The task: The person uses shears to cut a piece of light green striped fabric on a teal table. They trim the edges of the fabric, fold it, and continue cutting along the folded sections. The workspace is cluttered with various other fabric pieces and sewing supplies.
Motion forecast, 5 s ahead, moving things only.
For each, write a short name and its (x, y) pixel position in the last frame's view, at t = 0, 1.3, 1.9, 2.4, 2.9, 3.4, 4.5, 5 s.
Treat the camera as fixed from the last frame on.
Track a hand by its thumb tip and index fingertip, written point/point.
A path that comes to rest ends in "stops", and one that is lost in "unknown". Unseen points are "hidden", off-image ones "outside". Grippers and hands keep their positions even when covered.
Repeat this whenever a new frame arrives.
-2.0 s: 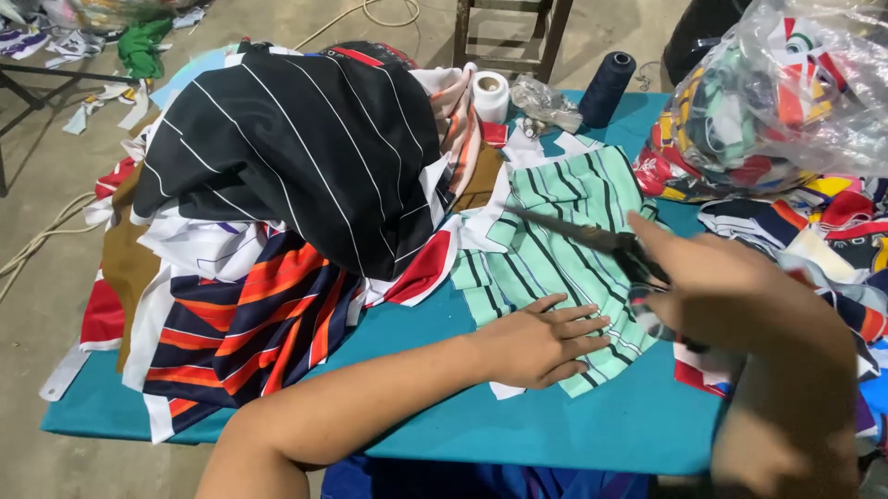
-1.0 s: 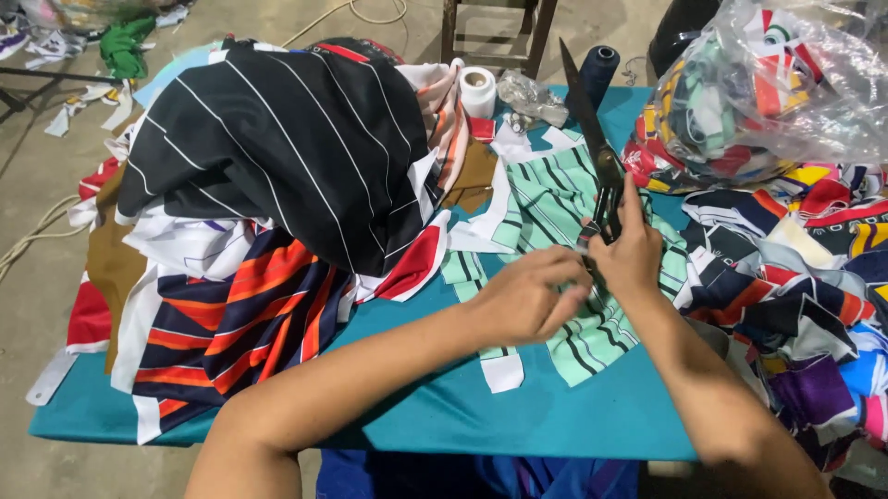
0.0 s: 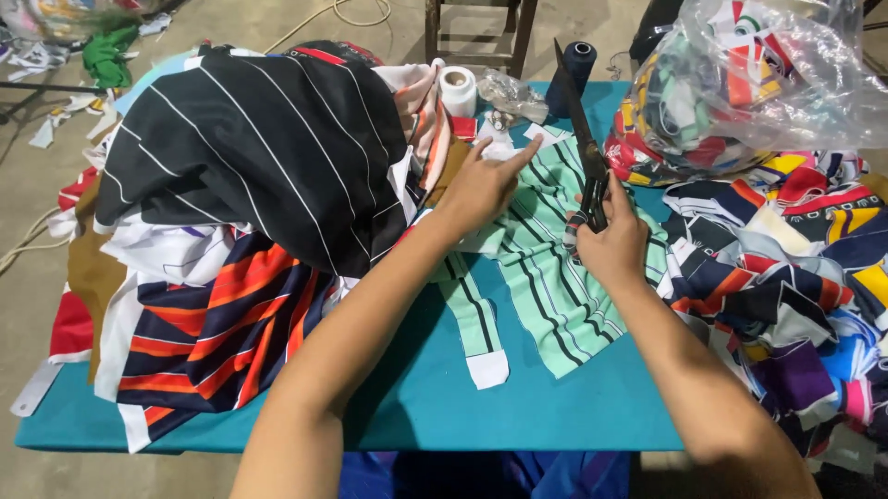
large black shears: (591, 159) (607, 153) (560, 174) (557, 181) (552, 185) (573, 178) (585, 175) (550, 187)
left hand: (510, 182)/(538, 142) (464, 220)/(456, 215) (476, 283)/(475, 287) (493, 219)/(470, 221) (480, 244)/(479, 205) (453, 201)/(446, 164) (455, 223)/(416, 198) (448, 229)/(428, 219)
right hand: (592, 227)/(613, 170) (587, 210)/(631, 159) (546, 234)/(586, 178) (535, 245)/(560, 203) (525, 244)/(561, 201) (542, 227)/(587, 190) (549, 226)/(593, 176) (531, 245)/(560, 197)

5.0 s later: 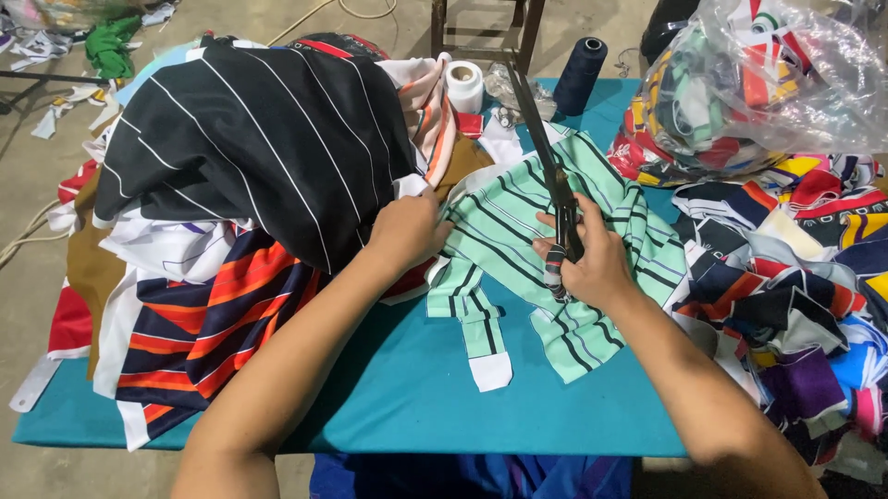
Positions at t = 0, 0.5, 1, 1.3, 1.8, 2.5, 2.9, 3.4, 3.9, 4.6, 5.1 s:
large black shears: (558, 187) (572, 176) (576, 175) (577, 178) (586, 172) (560, 192) (533, 226) (551, 278) (538, 287) (490, 248) (491, 256)
left hand: (453, 228)/(431, 218) (455, 201)/(443, 145) (453, 187)/(438, 141) (467, 232)/(494, 213) (464, 217)/(492, 204) (456, 204)/(476, 189) (453, 193)/(471, 172) (451, 193)/(453, 157) (455, 200)/(452, 156) (455, 201)/(443, 143) (457, 204)/(442, 141)
right hand: (537, 245)/(568, 197) (545, 236)/(581, 190) (543, 232)/(582, 188) (548, 233)/(584, 189) (549, 230)/(595, 182) (557, 258)/(535, 217) (586, 254)/(531, 229) (610, 302)/(582, 353) (586, 319)/(586, 389) (547, 291)/(482, 263) (535, 312)/(478, 293)

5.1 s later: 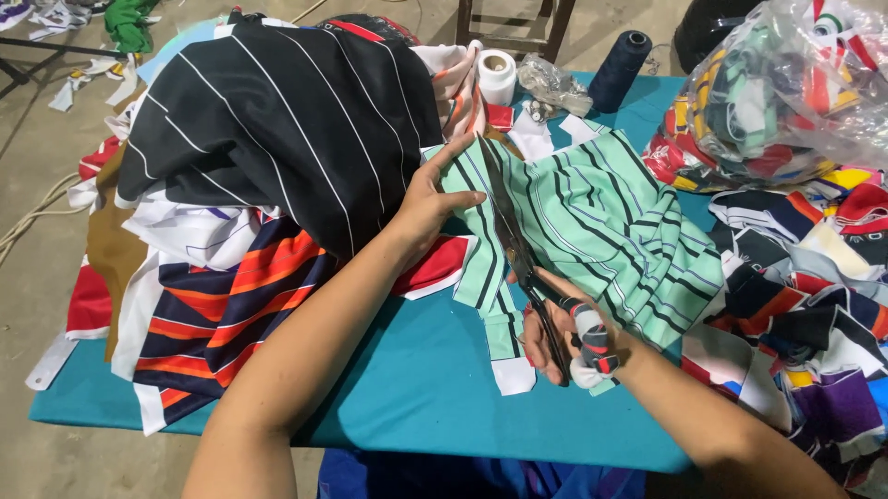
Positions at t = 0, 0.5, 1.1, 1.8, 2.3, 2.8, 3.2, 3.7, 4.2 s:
right hand: (563, 316)/(503, 292) (546, 312)/(485, 286) (551, 323)/(494, 283) (552, 321)/(495, 285) (553, 323)/(492, 285) (538, 327)/(497, 281) (531, 326)/(497, 276) stops

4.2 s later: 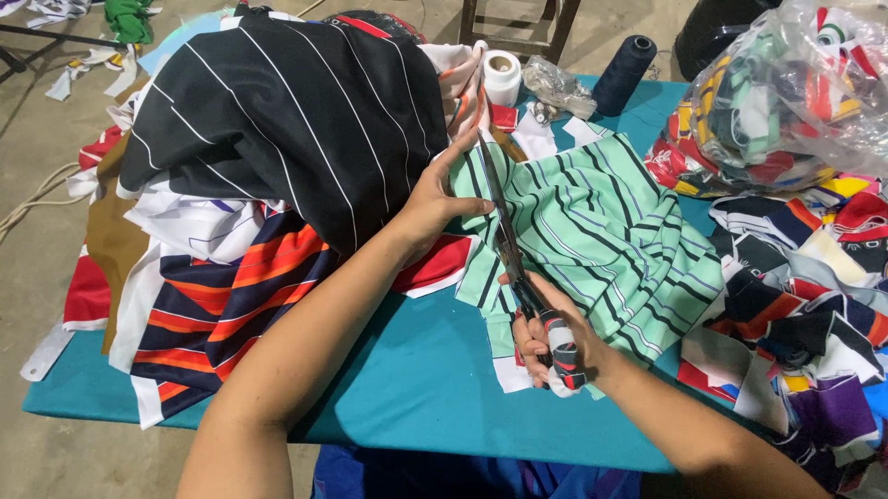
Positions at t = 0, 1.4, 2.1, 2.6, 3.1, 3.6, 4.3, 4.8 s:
left hand: (493, 215)/(480, 130) (499, 212)/(484, 129) (496, 205)/(484, 131) (495, 207)/(483, 129) (495, 208)/(482, 125) (500, 214)/(483, 121) (488, 166)/(473, 140) (477, 162)/(492, 164)

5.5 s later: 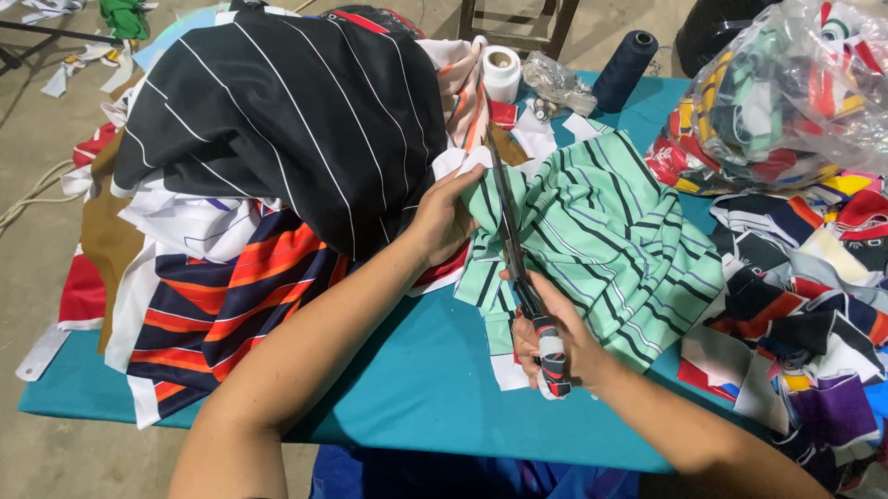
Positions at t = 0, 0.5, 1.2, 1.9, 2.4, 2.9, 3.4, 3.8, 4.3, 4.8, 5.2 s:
large black shears: (515, 256) (516, 256) (524, 257) (524, 256) (519, 257) (519, 257) (583, 226) stops
light green striped fabric: (605, 243) (606, 242) (611, 243) (611, 244) (612, 245) (614, 246) (617, 251) (637, 260) stops
left hand: (481, 167)/(495, 164) (486, 174)/(499, 172) (497, 187)/(508, 183) (500, 185)/(510, 185) (498, 184)/(509, 183) (501, 190)/(507, 186) (533, 253)/(534, 247) (537, 255)/(546, 240) (536, 258)/(542, 243) (540, 258)/(542, 248) (531, 260)/(528, 263)
right hand: (516, 324)/(499, 279) (517, 324)/(500, 281) (526, 312)/(505, 271) (525, 312)/(507, 272) (510, 315)/(504, 273) (509, 313)/(507, 270) (595, 273)/(591, 226) (625, 240)/(669, 192) (613, 203)/(598, 184) (642, 268)/(659, 239) (592, 182)/(582, 170)

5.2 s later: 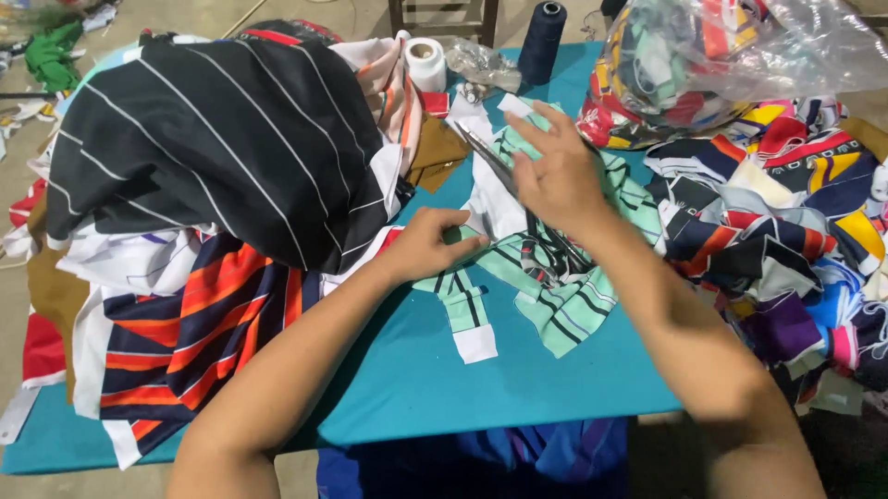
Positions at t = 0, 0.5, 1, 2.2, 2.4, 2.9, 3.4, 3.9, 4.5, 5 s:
light green striped fabric strip: (458, 261) (452, 261) (453, 262) (452, 262) (462, 249) (452, 274) (469, 250) (463, 261) (491, 221) (482, 213)
left hand: (477, 239)/(477, 242) (481, 237)/(463, 250) (484, 238)/(464, 253) (484, 236)/(470, 250) (474, 221)/(476, 232) (490, 233)/(487, 230) (489, 232)/(486, 235) (482, 233)/(485, 224) (478, 186)/(499, 177) (428, 189)/(432, 183)
right hand: (515, 154)/(505, 144) (515, 198)/(512, 165) (503, 190)/(489, 155) (507, 193)/(492, 188) (496, 209)/(496, 221) (450, 261)/(449, 215) (500, 250)/(507, 223) (505, 191)/(518, 195) (483, 232)/(476, 199) (511, 223)/(487, 207)

